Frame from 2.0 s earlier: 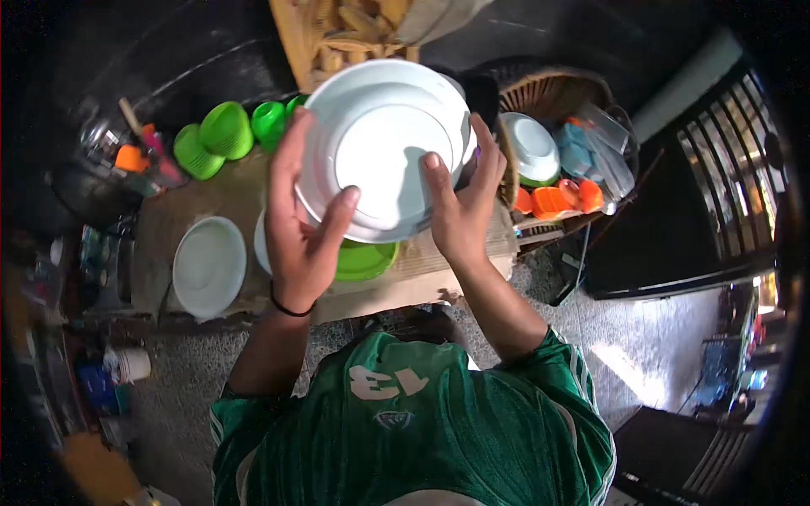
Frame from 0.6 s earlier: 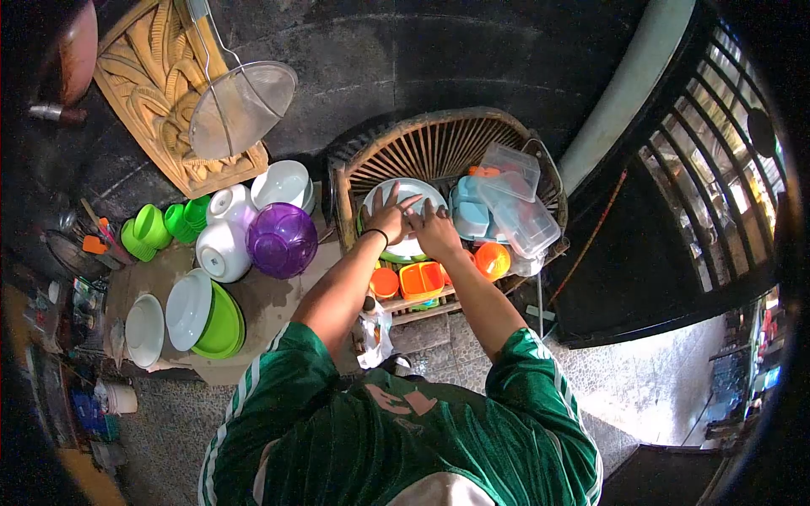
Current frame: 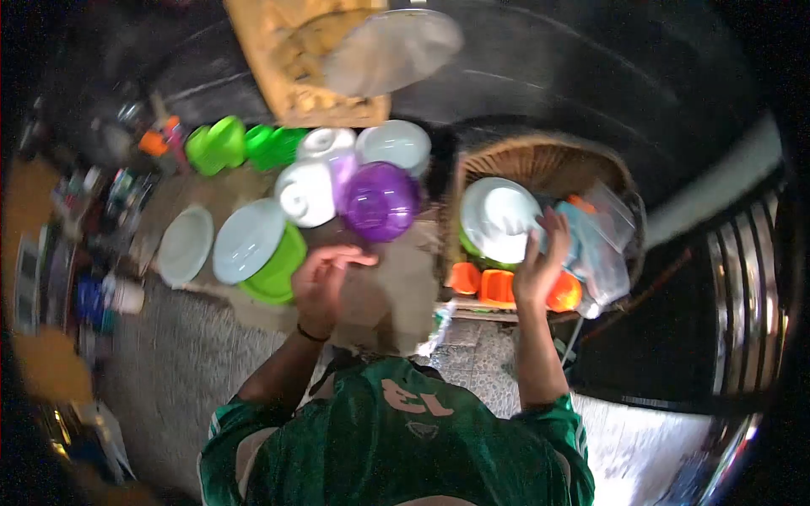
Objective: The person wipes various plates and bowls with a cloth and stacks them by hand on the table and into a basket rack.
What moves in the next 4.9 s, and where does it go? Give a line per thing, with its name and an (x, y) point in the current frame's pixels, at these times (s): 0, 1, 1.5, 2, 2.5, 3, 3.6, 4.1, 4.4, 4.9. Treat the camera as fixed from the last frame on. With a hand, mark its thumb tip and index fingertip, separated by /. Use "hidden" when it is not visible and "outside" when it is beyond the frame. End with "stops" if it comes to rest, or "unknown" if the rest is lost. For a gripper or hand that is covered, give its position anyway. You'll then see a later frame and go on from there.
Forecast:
white deep plate: (248, 240) (277, 236) (265, 210) (479, 244) (526, 237) (504, 219) stops
left hand: (341, 257)/(351, 251) (230, 228)/(223, 217) (178, 234)/(172, 206) (446, 280)/(444, 208) (521, 239)/(521, 208) (504, 213)/(491, 182) (322, 258)/(330, 250) (151, 280)/(152, 275) (154, 261)/(151, 255) (166, 250)/(158, 245)
right hand: (531, 230)/(538, 220) (248, 253)/(270, 226) (236, 257)/(265, 209) (501, 282)/(543, 274) (532, 259)/(569, 250) (497, 233)/(516, 213) (513, 237)/(524, 223) (270, 283)/(271, 269) (180, 271)/(187, 255) (177, 245)/(195, 224)

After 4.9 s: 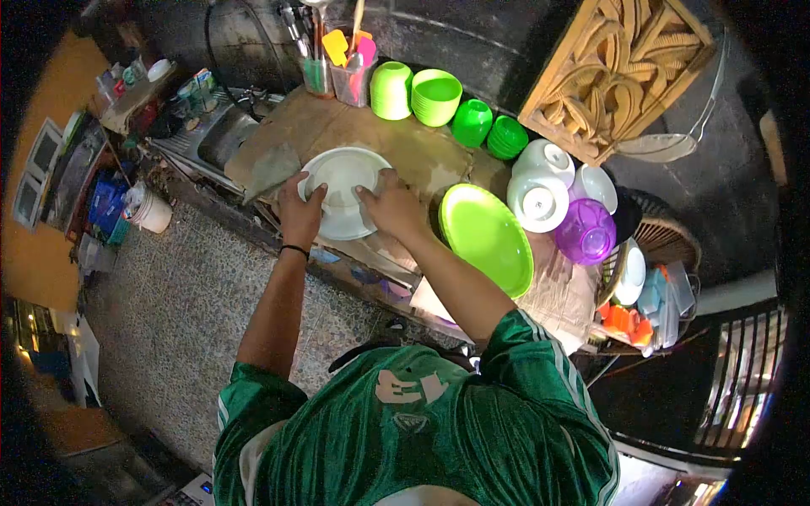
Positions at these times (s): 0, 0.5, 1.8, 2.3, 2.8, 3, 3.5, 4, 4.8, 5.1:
cream deep plate: (346, 192) (346, 190) (340, 194) (391, 147) (593, 188) (635, 226) (670, 286) (646, 276) (630, 267) (631, 268)
left hand: (322, 188)/(303, 176) (313, 185)/(304, 177) (287, 191)/(293, 186) (310, 148)/(332, 142) (540, 155)/(534, 138) (605, 200)/(596, 184) (668, 291)/(664, 250) (647, 282)/(641, 249) (631, 270)/(627, 238) (635, 271)/(630, 237)
right hand: (360, 190)/(387, 172) (357, 214)/(386, 184) (368, 231)/(396, 198) (434, 223)/(475, 183) (607, 264)/(638, 245) (636, 284)/(663, 279) (665, 311)/(676, 317) (655, 293)/(661, 297) (640, 278)/(647, 278) (638, 279)/(650, 278)

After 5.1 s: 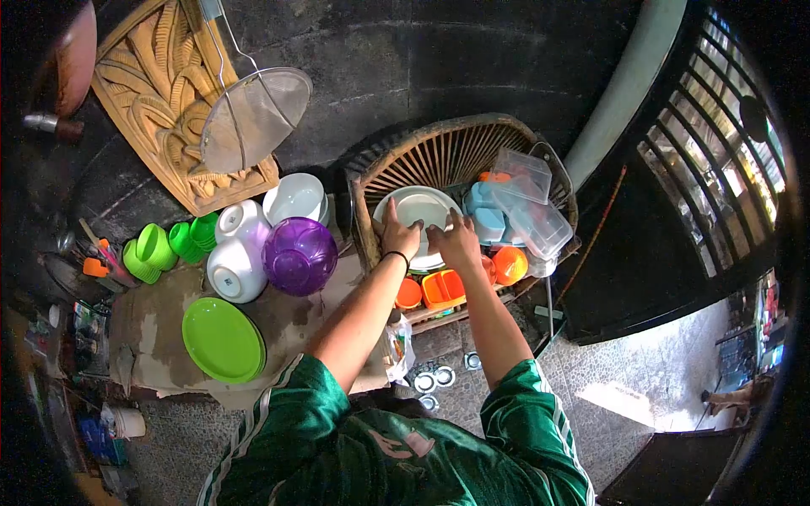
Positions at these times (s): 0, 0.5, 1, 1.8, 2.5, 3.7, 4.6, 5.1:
green oval plate: (223, 339) (223, 339) (223, 339) (223, 339) (223, 339) (216, 343) (130, 330) (130, 328)
left hand: (421, 223)/(387, 196) (445, 245)/(429, 218) (421, 358)/(426, 359) (338, 402)/(345, 404) (214, 462)/(219, 460) (201, 361)/(202, 350) (127, 324)/(127, 314) (127, 320)/(125, 309)
right hand: (432, 228)/(458, 208) (458, 244)/(471, 227) (429, 325)/(431, 315) (471, 385)/(472, 384) (312, 461)/(315, 454) (248, 345)/(263, 329) (136, 349)/(151, 342) (132, 339)/(149, 321)

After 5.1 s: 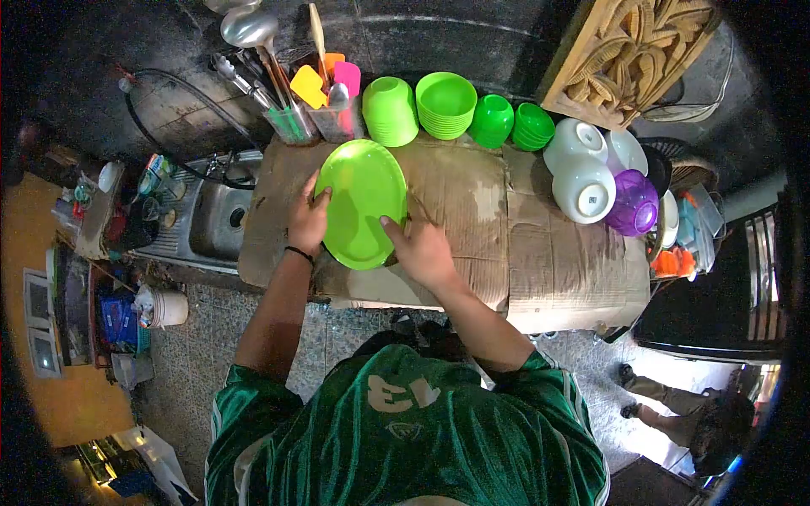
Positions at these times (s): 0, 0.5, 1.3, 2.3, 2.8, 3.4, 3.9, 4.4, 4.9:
green oval plate: (362, 204) (370, 196) (533, 219) (494, 218) (425, 210) (441, 221) stops
green oval plate: hidden hidden (370, 201) (370, 201) (360, 200) (355, 200) (361, 193) (409, 211) (477, 220)
left hand: (326, 189)/(321, 171) (335, 180)/(322, 161) (489, 222)/(466, 174) (360, 191)/(362, 176) (332, 186)/(322, 167) (330, 179)/(324, 164) (313, 176)/(301, 151) (389, 187)/(411, 171) (477, 214)/(456, 175)
right hand: (384, 223)/(413, 202) (372, 215)/(414, 183) (523, 227)/(511, 198) (459, 206)/(479, 180) (436, 196)/(464, 176) (366, 215)/(391, 193) (383, 196)/(398, 188) (453, 206)/(435, 175) (486, 208)/(511, 191)

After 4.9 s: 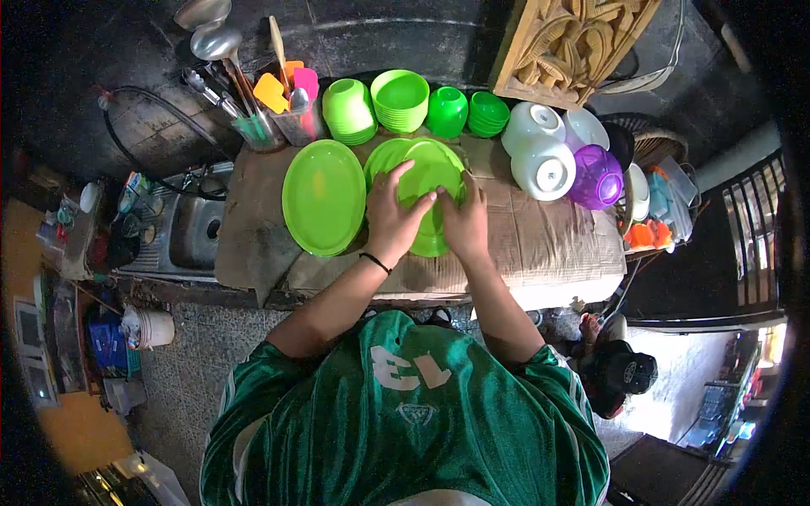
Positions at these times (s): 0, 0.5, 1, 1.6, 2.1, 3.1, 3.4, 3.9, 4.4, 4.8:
green oval plate: (427, 196) (415, 183) (407, 179) (407, 187) (381, 183) (381, 183) (381, 183) (381, 183) hidden hidden
green oval plate: (324, 197) (324, 197) (324, 197) (324, 197) (323, 197) (326, 181) (363, 175) (425, 184) (409, 184) (407, 186)
left hand: (433, 196)/(410, 161) (429, 231)/(409, 193) (431, 220)/(415, 188) (308, 209)/(304, 198) (295, 187)/(283, 176) (279, 175)/(300, 152) (344, 173)/(336, 148) (428, 196)/(403, 163) (429, 200)/(410, 169) (422, 197)/(410, 166)
right hand: (443, 191)/(467, 174) (415, 196)/(445, 170) (418, 192)/(436, 172) (419, 188)/(438, 172) (344, 216)/(360, 190) (346, 191)/(353, 176) (351, 232)/(366, 175) (450, 179)/(472, 164) (429, 182)/(447, 166) (426, 173)/(443, 158)

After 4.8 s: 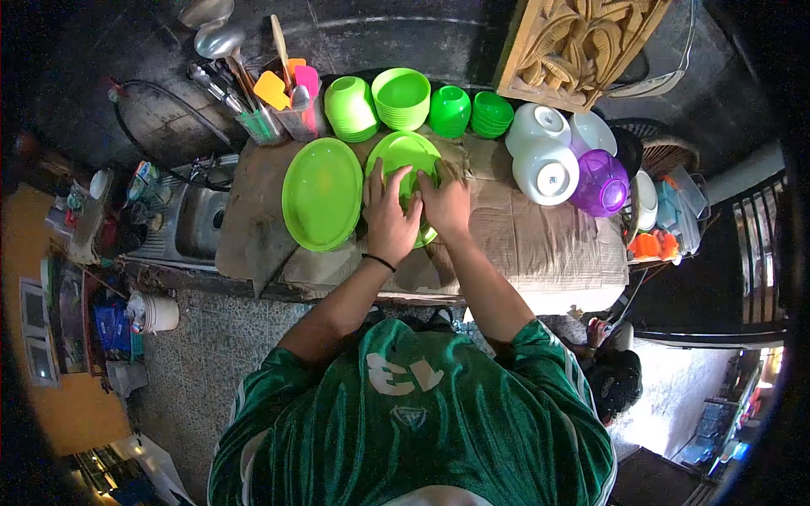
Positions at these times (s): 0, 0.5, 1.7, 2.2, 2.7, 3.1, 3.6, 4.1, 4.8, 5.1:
green oval plate: (404, 185) (403, 184) (400, 189) (411, 213) stops
green oval plate: (321, 194) (321, 194) (321, 194) (327, 190) (323, 183) (317, 133) (400, 125) (443, 133) stops
green oval plate stack: hidden hidden hidden hidden hidden (320, 219) (320, 219) (324, 193) (312, 190) (314, 190)
left hand: (417, 196)/(406, 166) (431, 217)/(426, 184) (359, 255)/(360, 235) (301, 191)/(287, 176) (292, 187)/(284, 178) (248, 143)/(247, 111) (386, 136)/(369, 99) (288, 191)/(274, 185) (282, 191)/(276, 195) (283, 191)/(276, 193)
right hand: (423, 173)/(442, 158) (429, 175)/(442, 160) (421, 166)/(444, 154) (329, 212)/(348, 180) (314, 212)/(334, 181) (330, 149)/(348, 126) (402, 140)/(408, 118) (484, 132)/(483, 118) stops

